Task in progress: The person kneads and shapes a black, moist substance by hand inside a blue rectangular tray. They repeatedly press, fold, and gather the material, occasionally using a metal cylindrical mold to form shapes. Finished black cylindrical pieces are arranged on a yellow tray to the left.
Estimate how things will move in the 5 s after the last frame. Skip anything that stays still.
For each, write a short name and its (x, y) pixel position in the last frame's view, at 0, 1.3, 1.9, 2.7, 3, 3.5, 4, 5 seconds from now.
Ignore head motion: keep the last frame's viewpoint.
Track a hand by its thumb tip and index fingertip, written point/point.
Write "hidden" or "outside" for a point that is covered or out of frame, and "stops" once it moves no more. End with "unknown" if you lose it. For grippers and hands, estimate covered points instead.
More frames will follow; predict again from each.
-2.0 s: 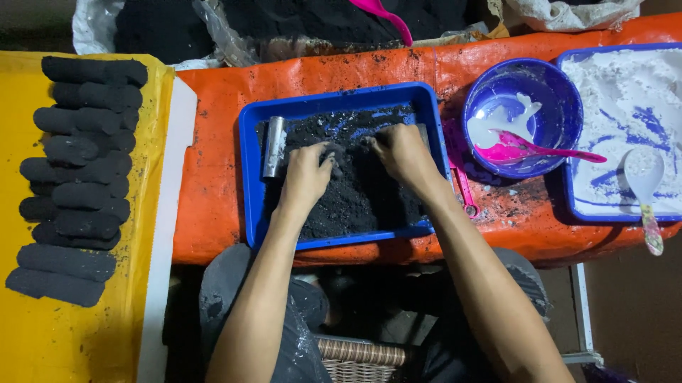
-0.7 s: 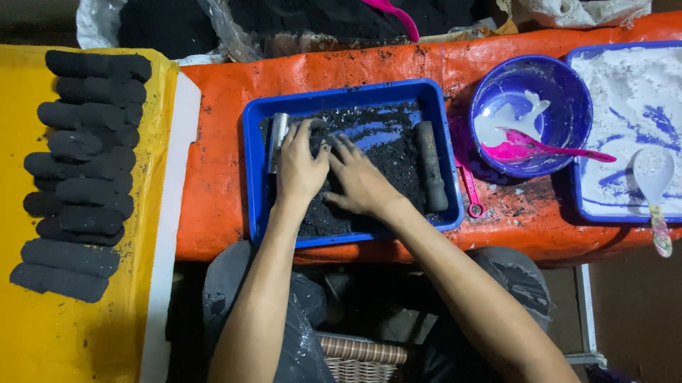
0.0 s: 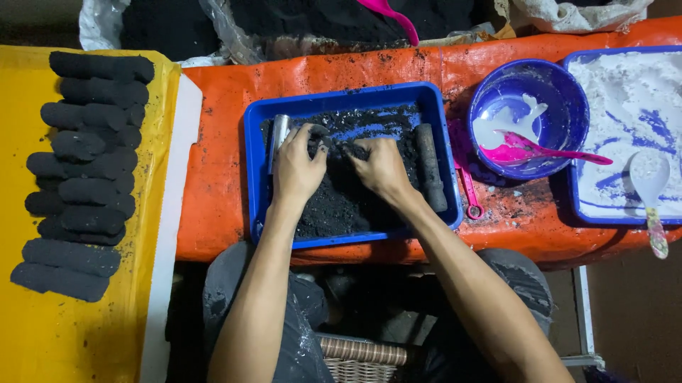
left hand: (323, 147)/(319, 128) (322, 149)/(322, 131) (321, 150)/(323, 132) (325, 153)/(322, 132) (348, 173)/(346, 138) (324, 162)/(315, 123) (314, 159)/(309, 125) (326, 152)/(327, 138)
right hand: (343, 154)/(355, 172) (357, 145)/(353, 139) (359, 147)/(363, 140) (366, 128)/(369, 147) (389, 156)/(384, 146) (379, 148)/(379, 136) (380, 155)/(378, 143) (375, 163)/(373, 154)

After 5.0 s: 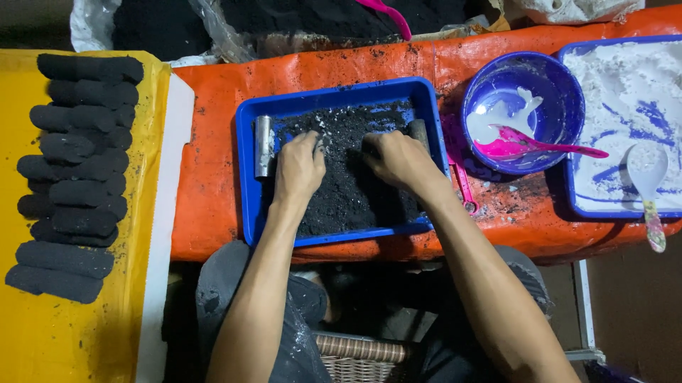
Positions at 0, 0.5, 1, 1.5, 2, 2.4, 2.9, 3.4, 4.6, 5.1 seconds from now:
left hand: (318, 149)/(319, 135) (326, 163)/(324, 149) (319, 165)/(316, 127) (316, 177)/(317, 151) (320, 158)/(324, 145) (323, 160)/(322, 154) (313, 159)/(307, 136) (328, 175)/(332, 158) (322, 176)/(321, 154) (329, 173)/(329, 147)
right hand: (367, 159)/(365, 151) (365, 157)/(359, 132) (327, 188)/(336, 129) (353, 170)/(348, 161) (368, 163)/(364, 144) (346, 174)/(339, 157) (341, 159)/(345, 165) (378, 177)/(377, 150) (365, 154)/(368, 152) (366, 154)/(367, 148)

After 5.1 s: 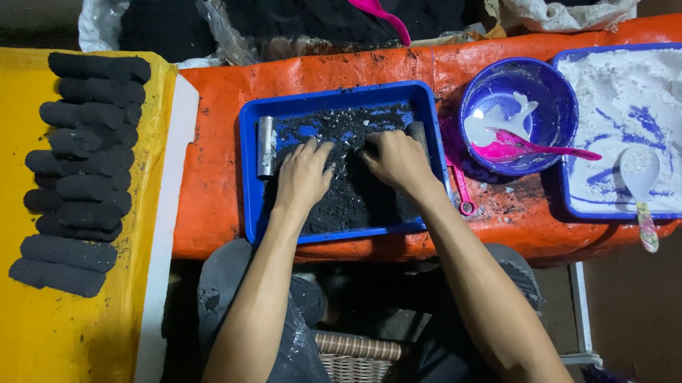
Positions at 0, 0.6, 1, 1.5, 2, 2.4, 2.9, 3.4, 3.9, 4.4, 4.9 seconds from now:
left hand: (331, 171)/(330, 146) (335, 163)/(338, 150) (334, 163)/(330, 151) (323, 150)/(323, 141) (309, 159)/(304, 116) (328, 169)/(330, 150) (339, 181)/(344, 158) (342, 182)/(347, 162) (337, 160)/(336, 149) (324, 158)/(323, 136) (332, 171)/(335, 143)
right hand: (367, 153)/(368, 147) (365, 151)/(368, 151) (379, 145)/(376, 122) (361, 141)/(362, 136) (349, 180)/(339, 151) (369, 175)/(367, 162) (360, 149)/(365, 147) (371, 145)/(374, 138) (371, 149)/(373, 139) (364, 165)/(362, 157) (355, 145)/(362, 147)

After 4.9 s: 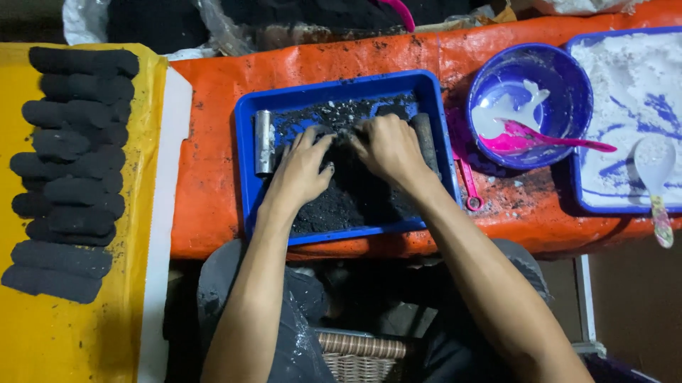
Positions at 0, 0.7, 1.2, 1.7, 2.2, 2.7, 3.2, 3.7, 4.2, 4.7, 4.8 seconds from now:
black moist charcoal mixture: (345, 176) (344, 179) (337, 183) (340, 189) (346, 192) (342, 179) stops
left hand: (332, 169)/(334, 139) (310, 181)/(304, 158) (307, 166)/(301, 150) (313, 211)/(301, 173) (324, 221)/(317, 183) (308, 213)/(298, 189) (310, 215)/(304, 193) (323, 194)/(319, 182) (331, 188)/(310, 174) (321, 185)/(324, 201) (323, 183)/(324, 203)
right hand: (355, 141)/(362, 142) (385, 179)/(389, 152) (371, 215)/(376, 188) (372, 208)/(386, 172) (368, 216)/(374, 174) (381, 191)/(381, 181) (378, 192)/(375, 174) (361, 179)/(358, 179) (356, 169)/(373, 149) (366, 159)/(366, 174) (364, 158)/(365, 175)

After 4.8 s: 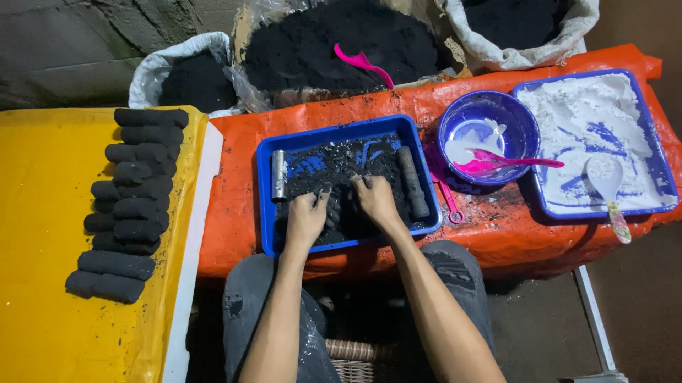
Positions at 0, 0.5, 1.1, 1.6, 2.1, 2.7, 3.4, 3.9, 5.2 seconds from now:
left hand: (323, 196)/(325, 213) (328, 200)/(312, 186) (329, 197)/(327, 183) (322, 196)/(318, 191) (321, 207)/(314, 184) (308, 210)/(304, 196) (331, 197)/(328, 191) (304, 209)/(308, 180) (316, 211)/(308, 189)
right hand: (357, 180)/(359, 195) (352, 185)/(355, 177) (359, 174)/(355, 192) (350, 182)/(349, 189) (367, 199)/(365, 175) (357, 202)/(357, 179) (356, 202)/(357, 180) (349, 205)/(346, 178) (344, 211)/(338, 186)

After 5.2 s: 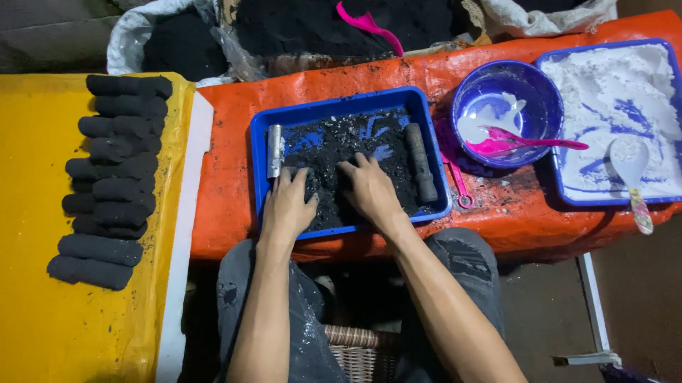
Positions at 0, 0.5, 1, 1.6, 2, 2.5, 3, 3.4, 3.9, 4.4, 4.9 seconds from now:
black moist charcoal mixture: (332, 179) (333, 177) (337, 177) (344, 175) (345, 176) (347, 177) (350, 180) stops
left hand: (317, 196)/(308, 170) (313, 203)/(311, 188) (333, 178)/(332, 170) (327, 175)/(330, 164) (328, 149)/(330, 132) (338, 145)/(340, 139) (331, 190)/(327, 166) (326, 199)/(318, 173) (325, 201)/(309, 179) (330, 185)/(326, 181) (334, 184)/(307, 158)
right hand: (347, 194)/(341, 167) (351, 190)/(347, 163) (348, 184)/(348, 158) (362, 180)/(358, 164) (363, 186)/(364, 161) (364, 188)/(364, 161) (376, 203)/(373, 172) (377, 181)/(382, 183) (374, 165)/(380, 183) (370, 175)/(369, 169) (367, 160)/(391, 132)

